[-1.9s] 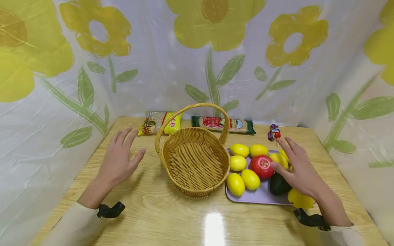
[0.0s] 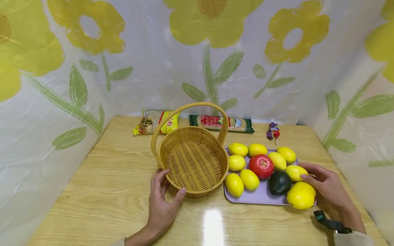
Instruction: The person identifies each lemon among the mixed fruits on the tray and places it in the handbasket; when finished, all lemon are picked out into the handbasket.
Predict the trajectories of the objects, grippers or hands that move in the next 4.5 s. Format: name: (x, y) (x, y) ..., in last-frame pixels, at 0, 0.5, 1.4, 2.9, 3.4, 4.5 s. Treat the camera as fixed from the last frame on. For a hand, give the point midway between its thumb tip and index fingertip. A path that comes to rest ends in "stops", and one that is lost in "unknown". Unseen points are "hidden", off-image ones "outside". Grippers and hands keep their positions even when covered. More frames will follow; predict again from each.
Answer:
yellow lemon: (296, 173) (300, 164) (199, 178) (182, 175) stops
yellow lemon: (287, 154) (287, 154) (287, 154) (287, 154) (286, 157) (207, 176)
right hand: (293, 169) (299, 162) (195, 175) (285, 150) (281, 153) (205, 173)

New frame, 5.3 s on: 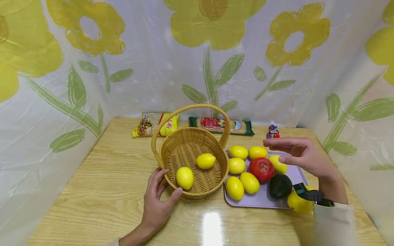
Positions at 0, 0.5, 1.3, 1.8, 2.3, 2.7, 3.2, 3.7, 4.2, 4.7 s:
yellow lemon: (278, 164) (278, 164) (276, 161) (270, 155) (212, 178) (197, 185) stops
yellow lemon: (258, 153) (258, 153) (258, 153) (258, 153) (258, 153) (258, 153) (258, 153) (257, 152) (257, 153) (265, 147)
right hand: (267, 151) (289, 152) (268, 159) (263, 152) (210, 174) (237, 149) (253, 146) (252, 150) (253, 151) (260, 143)

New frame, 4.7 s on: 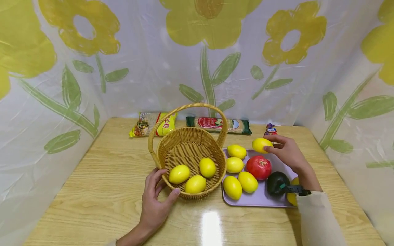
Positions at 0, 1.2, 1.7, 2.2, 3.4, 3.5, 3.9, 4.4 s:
yellow lemon: (262, 146) (217, 171) (195, 184) (204, 179) stops
right hand: (257, 142) (212, 168) (190, 182) (235, 181) (239, 183) (239, 183) (243, 179) (238, 175)

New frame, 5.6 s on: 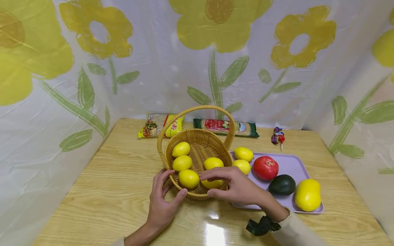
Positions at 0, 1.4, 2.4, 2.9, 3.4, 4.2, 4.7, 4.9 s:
yellow lemon: (239, 190) (239, 190) (240, 191) (242, 191) (246, 182) (195, 184) (202, 187) (202, 187)
right hand: (200, 184) (239, 190) (235, 190) (236, 189) (241, 178) (187, 182) (225, 148) (237, 142)

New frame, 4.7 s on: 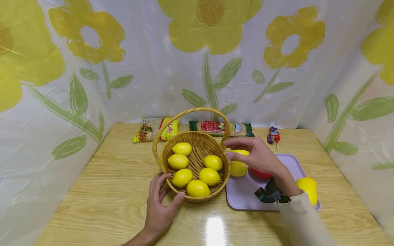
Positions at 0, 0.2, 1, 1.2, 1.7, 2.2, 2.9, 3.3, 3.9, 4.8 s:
yellow lemon: (240, 154) (240, 154) (239, 154) (244, 147) (236, 155) (217, 176) (213, 174) stops
yellow lemon: (238, 168) (238, 168) (238, 168) (238, 168) (238, 168) (238, 168) (238, 168) (238, 168) (242, 168) (241, 150)
right hand: (221, 150) (233, 143) (233, 151) (238, 146) (231, 153) (208, 174) (227, 163) (250, 174) (232, 171) (233, 152)

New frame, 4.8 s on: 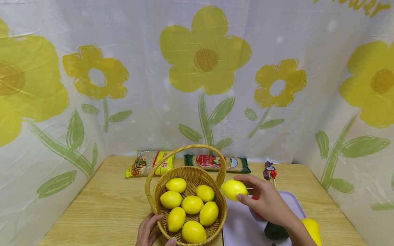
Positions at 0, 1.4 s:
yellow lemon: (235, 190) (189, 211)
right hand: (228, 186) (186, 204)

